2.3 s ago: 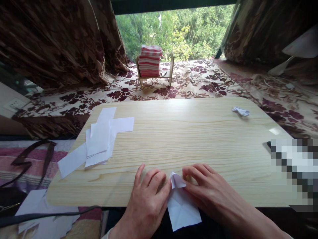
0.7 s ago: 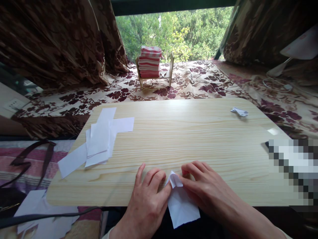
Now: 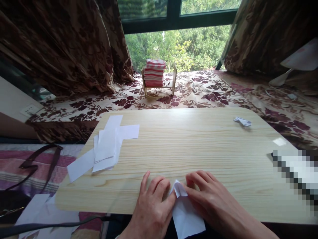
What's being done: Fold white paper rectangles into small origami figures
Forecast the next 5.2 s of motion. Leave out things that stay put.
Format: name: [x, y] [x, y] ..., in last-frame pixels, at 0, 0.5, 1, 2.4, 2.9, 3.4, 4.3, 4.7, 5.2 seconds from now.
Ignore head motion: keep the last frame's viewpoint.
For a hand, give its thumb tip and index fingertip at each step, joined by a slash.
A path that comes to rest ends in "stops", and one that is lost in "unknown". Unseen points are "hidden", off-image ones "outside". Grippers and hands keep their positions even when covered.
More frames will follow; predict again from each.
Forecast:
partly folded white paper: [186, 212] [185, 211] [179, 200] hidden hidden [178, 187] [186, 195] stops
right hand: [190, 194]/[182, 195] [189, 195]/[180, 194] [190, 196]/[184, 201] unknown

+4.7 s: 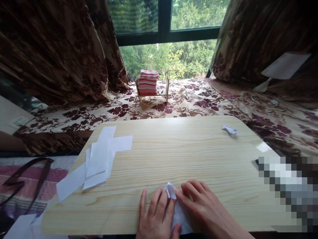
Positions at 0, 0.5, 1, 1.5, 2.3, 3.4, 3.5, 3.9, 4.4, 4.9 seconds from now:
left hand: [181, 220]/[176, 197] [181, 220]/[175, 199] [181, 219]/[175, 196] [182, 219]/[177, 196] [169, 225]/[173, 200] [182, 228]/[178, 200] [183, 227]/[178, 199] [187, 226]/[177, 200] [175, 228]/[175, 205] [176, 226]/[174, 205]
right hand: [179, 204]/[171, 191] [181, 203]/[177, 195] [172, 194]/[172, 189] [181, 202]/[177, 194] [185, 194]/[178, 200] [185, 193]/[177, 200] [186, 193]/[178, 200] [187, 199]/[171, 192] [178, 200]/[167, 194] [181, 200]/[168, 193]

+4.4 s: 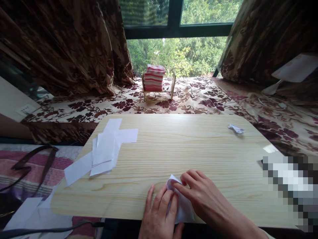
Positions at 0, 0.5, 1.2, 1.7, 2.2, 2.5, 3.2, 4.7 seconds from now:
left hand: [179, 216]/[178, 196] [179, 215]/[178, 196] [187, 212]/[181, 190] [182, 207]/[180, 189] [182, 207]/[181, 190] [172, 214]/[178, 196] [169, 216]/[178, 197] [188, 212]/[185, 191]
right hand: [182, 191]/[171, 185] [185, 191]/[172, 184] [184, 192]/[174, 186] [184, 189]/[178, 185] [181, 191]/[176, 187] [183, 192]/[176, 187] [185, 196]/[175, 187] [198, 191]/[183, 176]

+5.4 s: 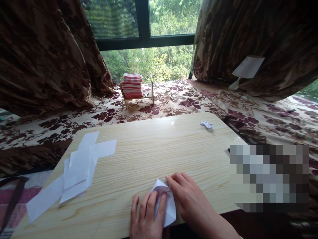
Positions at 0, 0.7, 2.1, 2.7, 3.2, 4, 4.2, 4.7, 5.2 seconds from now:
partly folded white paper: [167, 202] [166, 202] [165, 195] [166, 205] [166, 202] [167, 207] [164, 208] [164, 206] [162, 210]
left hand: [169, 218]/[166, 196] [160, 203]/[164, 196] [159, 199]/[162, 196] [164, 212]/[163, 195] [167, 211]/[163, 196] [170, 226]/[165, 203] [162, 224]/[159, 203] [162, 210]/[157, 189] [161, 212]/[156, 191]
right hand: [176, 191]/[164, 179] [174, 187]/[163, 179] [178, 188]/[163, 179] [167, 191]/[154, 187] [164, 196]/[155, 191] [168, 196]/[154, 190] [168, 197]/[155, 189] [169, 196]/[158, 188] [161, 193]/[153, 185]

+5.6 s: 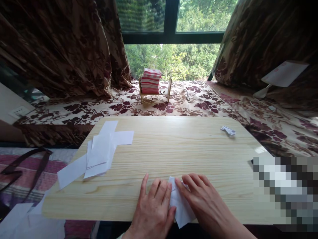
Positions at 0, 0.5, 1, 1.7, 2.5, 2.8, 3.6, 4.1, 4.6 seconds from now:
partly folded white paper: [180, 203] [180, 202] [180, 202] [185, 202] [171, 184] [170, 184] [169, 190] stops
left hand: [178, 204]/[174, 185] [175, 202]/[174, 181] [168, 204]/[176, 187] [181, 225]/[174, 197] [175, 221]/[175, 200] [175, 218]/[175, 198] [159, 184]/[162, 186] [158, 190]/[162, 186] [157, 183]/[161, 187]
right hand: [183, 191]/[174, 179] [186, 194]/[176, 181] [192, 192]/[178, 182] [196, 212]/[190, 185] [184, 179]/[180, 182] [179, 184]/[178, 187] [177, 184]/[179, 192] [175, 184]/[176, 191] [176, 184]/[176, 192]

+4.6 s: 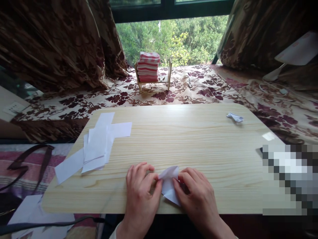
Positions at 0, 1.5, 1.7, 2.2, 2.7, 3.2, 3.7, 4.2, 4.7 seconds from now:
partly folded white paper: [169, 185] [172, 187] [173, 189] [173, 190] [171, 192] [172, 192] [172, 189] [174, 189] [169, 187]
left hand: [157, 177]/[161, 180] [165, 197]/[168, 185] [166, 197]/[170, 183] [168, 198]/[171, 182] [166, 203]/[169, 188] [174, 220]/[172, 202] [189, 225]/[178, 193] [184, 212]/[178, 191] [179, 208]/[178, 191]
right hand: [177, 177]/[177, 185] [179, 189]/[175, 190] [179, 189]/[176, 192] [180, 191]/[176, 193] [179, 191]/[171, 186] [183, 194]/[170, 188] [186, 197]/[178, 199] [195, 193]/[173, 184] [177, 191]/[168, 187]

